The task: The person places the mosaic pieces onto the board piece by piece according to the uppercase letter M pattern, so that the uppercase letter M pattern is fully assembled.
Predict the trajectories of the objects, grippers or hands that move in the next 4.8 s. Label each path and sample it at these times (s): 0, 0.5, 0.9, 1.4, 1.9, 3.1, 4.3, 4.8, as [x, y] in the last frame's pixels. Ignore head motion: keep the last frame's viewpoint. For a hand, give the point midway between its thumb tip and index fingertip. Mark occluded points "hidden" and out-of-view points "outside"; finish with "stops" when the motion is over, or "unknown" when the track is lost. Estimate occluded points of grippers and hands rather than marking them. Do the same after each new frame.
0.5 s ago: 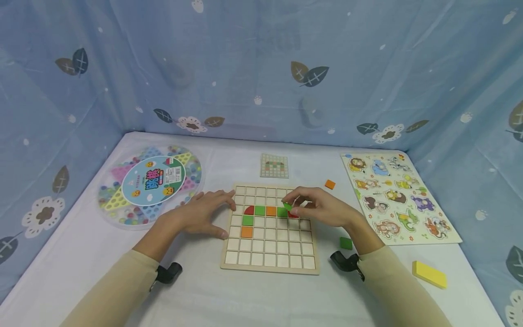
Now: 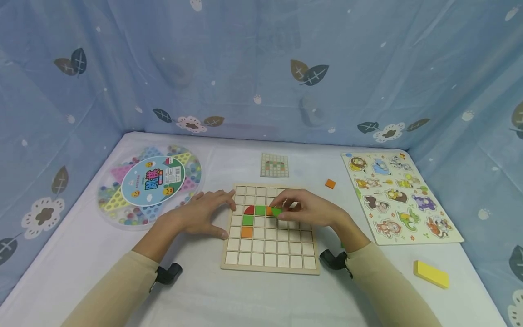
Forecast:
green square mosaic tile: [277, 213] [272, 218] stops
right hand: [277, 214] [271, 220] [268, 222] [268, 223] [274, 223] [313, 231] [342, 243] [346, 244]

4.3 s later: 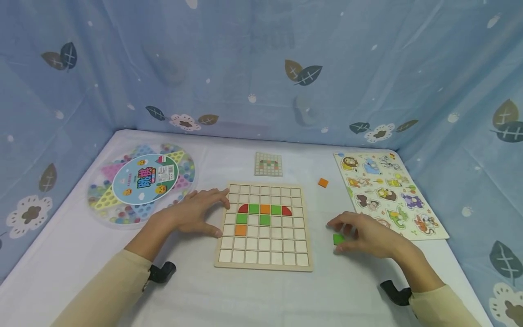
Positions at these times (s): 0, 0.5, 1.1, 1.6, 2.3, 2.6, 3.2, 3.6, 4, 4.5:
green square mosaic tile: [338, 239] [339, 240] [328, 236] [316, 228] [300, 219] [293, 217] [290, 218] [288, 220] stops
right hand: [335, 240] [338, 241] [328, 235] [317, 228] [301, 221] [294, 220] [288, 220] stops

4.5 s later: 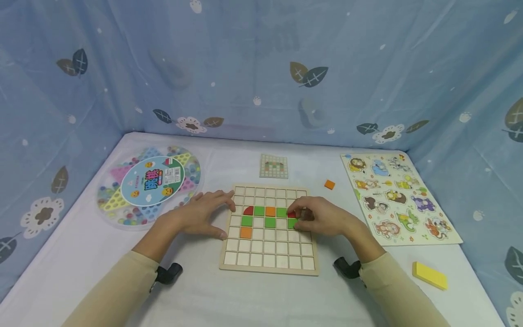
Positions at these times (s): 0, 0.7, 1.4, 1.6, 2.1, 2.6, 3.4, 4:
orange square mosaic tile: [329, 184] [329, 184] [329, 185] [329, 185] [328, 185] [332, 192] [332, 200] [324, 205]
right hand: [293, 222] [306, 208] [316, 198] [321, 196] [327, 190] [327, 193] [331, 197] [322, 203]

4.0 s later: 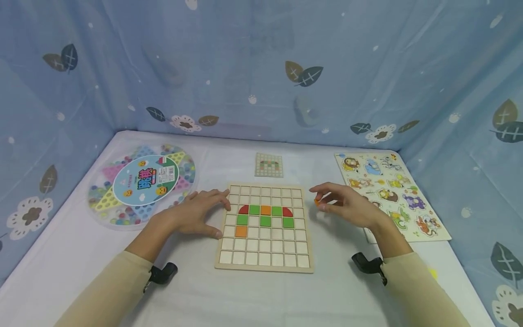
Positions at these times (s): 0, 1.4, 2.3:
orange square mosaic tile: [320, 203] [290, 227] hidden
right hand: [317, 201] [286, 228] unknown

